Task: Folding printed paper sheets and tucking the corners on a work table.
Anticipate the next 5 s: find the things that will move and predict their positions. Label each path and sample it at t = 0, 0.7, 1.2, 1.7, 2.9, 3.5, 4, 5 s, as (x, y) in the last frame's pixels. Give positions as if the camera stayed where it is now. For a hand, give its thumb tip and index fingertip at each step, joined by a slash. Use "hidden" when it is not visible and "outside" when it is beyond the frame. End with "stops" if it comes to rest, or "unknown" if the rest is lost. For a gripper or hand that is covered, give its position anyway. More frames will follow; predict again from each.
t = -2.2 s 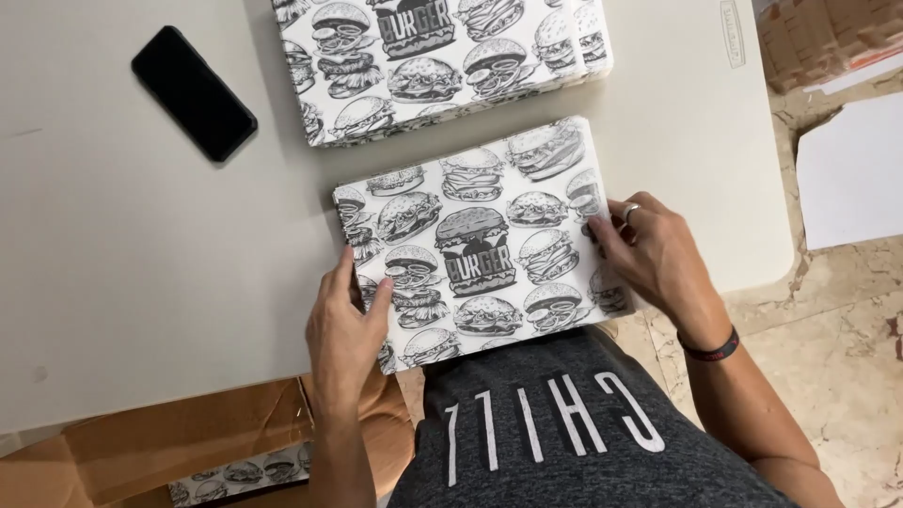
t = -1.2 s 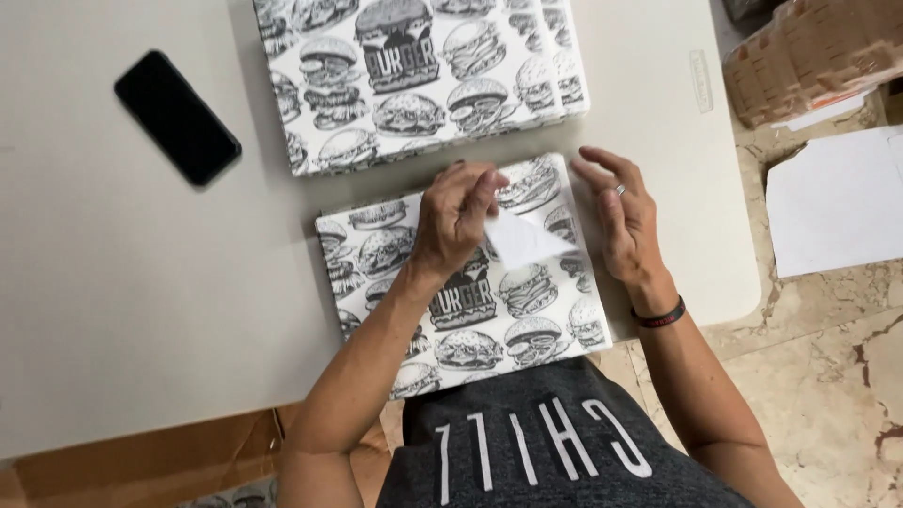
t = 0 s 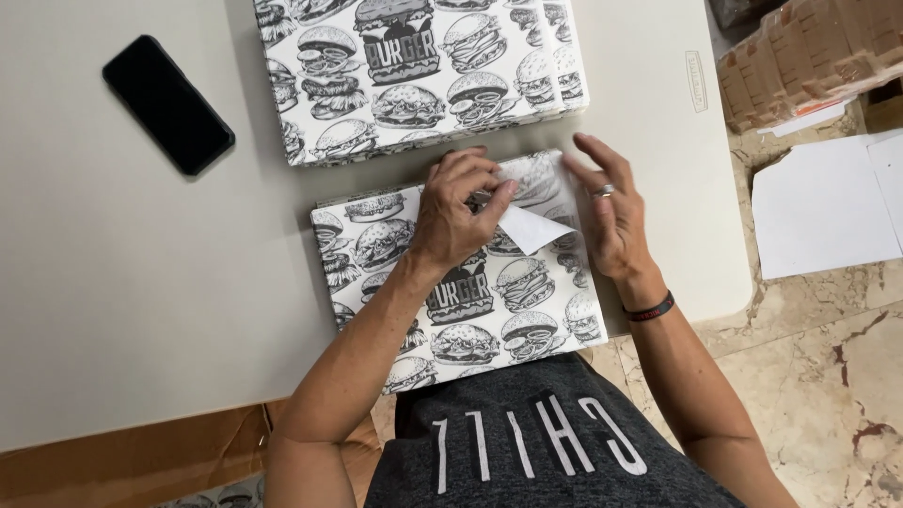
left hand: (513, 184)/(497, 199) (520, 192)/(488, 215) (500, 179)/(495, 208) (522, 196)/(515, 172) (525, 190)/(502, 212) (517, 183)/(501, 215) (512, 183)/(504, 179) (519, 185)/(496, 213)
right hand: (601, 197)/(561, 158) (583, 208)/(548, 167) (634, 213)/(602, 148) (598, 207)/(563, 158) (589, 204)/(558, 160) (605, 190)/(571, 151) (623, 193)/(586, 150) (591, 204)/(557, 158)

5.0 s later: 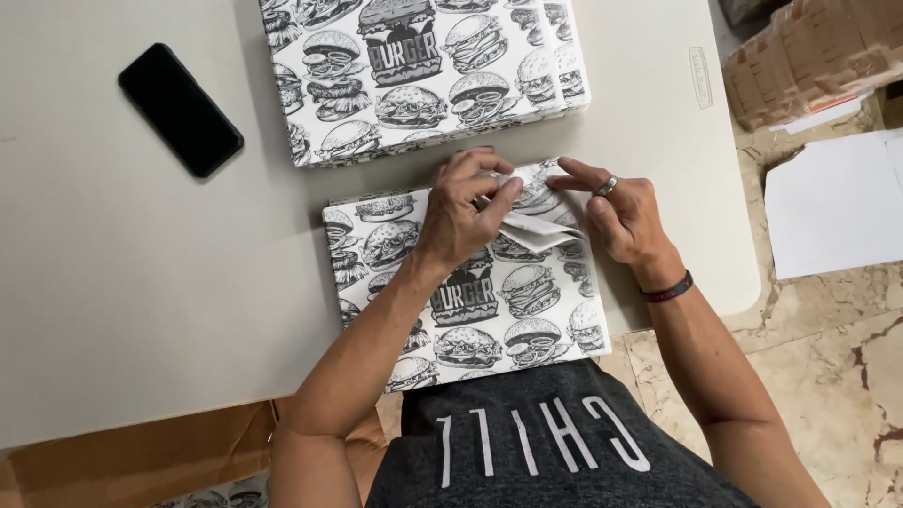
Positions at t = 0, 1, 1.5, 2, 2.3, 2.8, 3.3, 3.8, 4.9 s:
left hand: (520, 183)/(498, 211) (518, 199)/(520, 165) (524, 200)/(503, 206) (523, 192)/(497, 215) (523, 195)/(510, 189) (522, 193)/(497, 211) (521, 190)/(498, 211) (519, 200)/(515, 170) (518, 207)/(514, 205)
right hand: (591, 201)/(558, 155) (632, 199)/(594, 147) (588, 207)/(555, 160) (604, 186)/(571, 153) (619, 196)/(583, 151) (593, 201)/(560, 157) (600, 191)/(568, 151) (627, 195)/(594, 145) (573, 193)/(568, 198)

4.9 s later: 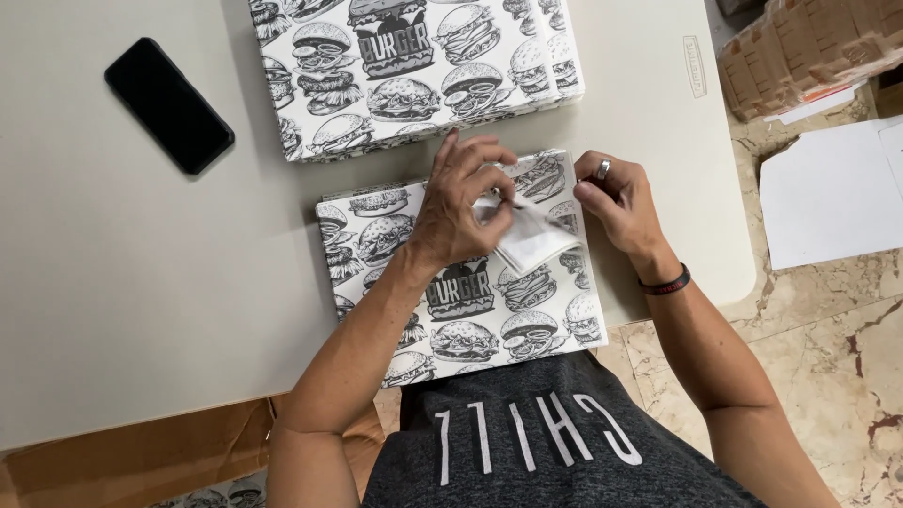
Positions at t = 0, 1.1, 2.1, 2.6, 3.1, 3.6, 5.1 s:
left hand: (512, 200)/(509, 198) (519, 194)/(519, 177) (518, 201)/(528, 200) (520, 191)/(528, 190) (514, 203)/(510, 202) (513, 184)/(524, 159) (505, 183)/(482, 202)
right hand: (567, 185)/(563, 191) (548, 192)/(564, 200) (562, 183)/(568, 192) (553, 186)/(565, 195) (569, 182)/(567, 192) (559, 200)/(576, 207) (581, 212)/(546, 166)

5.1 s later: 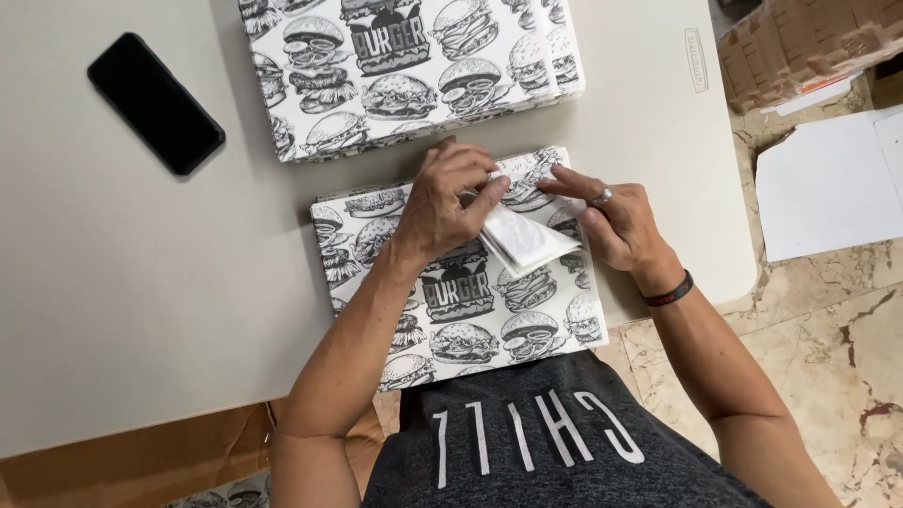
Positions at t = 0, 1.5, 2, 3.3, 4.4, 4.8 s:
left hand: (505, 181)/(482, 201) (506, 188)/(491, 212) (506, 203)/(502, 166) (508, 183)/(481, 205) (505, 185)/(490, 199) (504, 181)/(481, 202)
right hand: (584, 212)/(547, 164) (595, 205)/(569, 152) (615, 208)/(585, 147) (573, 218)/(551, 161) (607, 199)/(574, 144) (586, 205)/(556, 153)

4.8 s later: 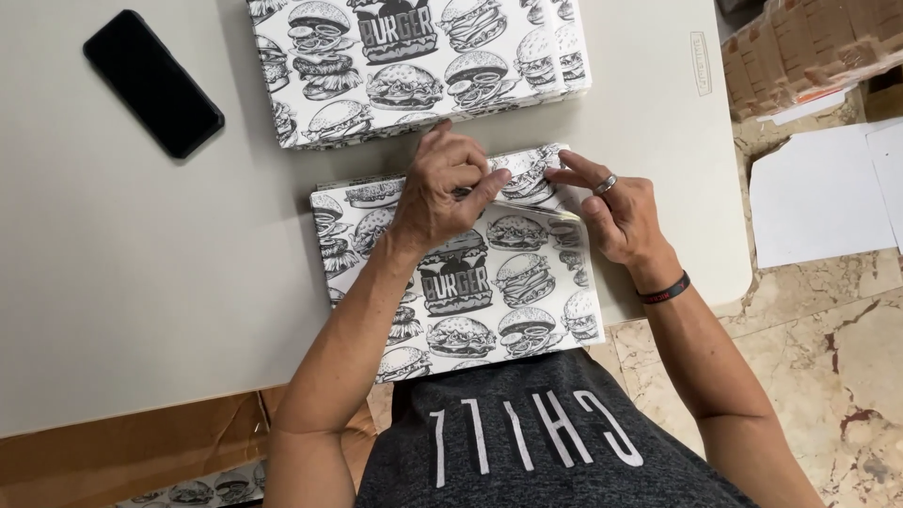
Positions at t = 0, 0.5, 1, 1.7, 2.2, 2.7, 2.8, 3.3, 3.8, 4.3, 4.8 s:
left hand: (507, 176)/(483, 196) (501, 172)/(498, 187) (508, 173)/(499, 181) (511, 182)/(484, 201) (512, 184)/(484, 202) (508, 180)/(484, 208) (507, 177)/(483, 201) (508, 178)/(485, 203) (507, 175)/(492, 180) (507, 179)/(482, 196) (507, 179)/(483, 194)
right hand: (589, 203)/(560, 150) (587, 203)/(560, 149) (594, 206)/(564, 153) (591, 207)/(559, 153) (588, 203)/(561, 151) (601, 193)/(573, 145) (592, 199)/(563, 148) (604, 190)/(578, 141) (610, 197)/(583, 144) (596, 204)/(570, 148) (607, 195)/(581, 144)

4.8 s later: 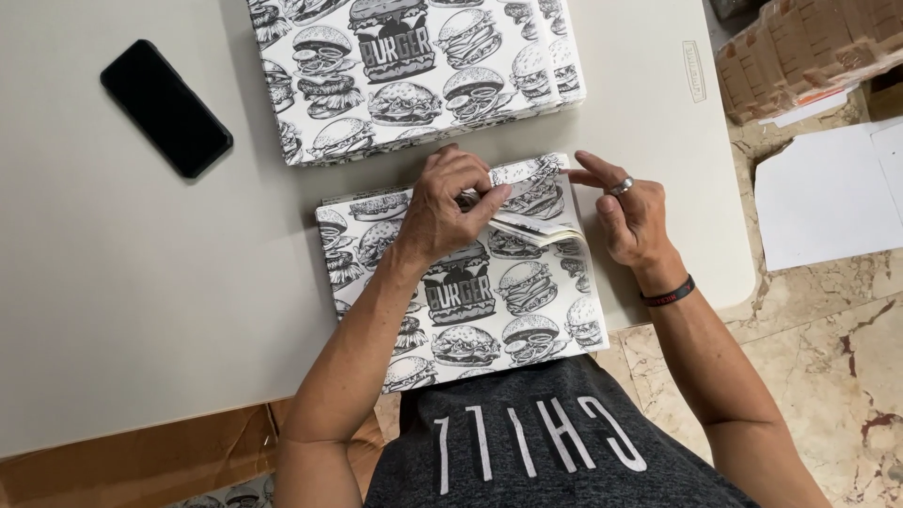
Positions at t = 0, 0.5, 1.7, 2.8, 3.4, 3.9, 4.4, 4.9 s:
right hand: (604, 201)/(577, 152) (584, 212)/(556, 162) (594, 198)/(571, 152) (593, 212)/(557, 162) (589, 210)/(554, 162) (598, 201)/(567, 153) (609, 202)/(576, 153) (608, 207)/(574, 156)

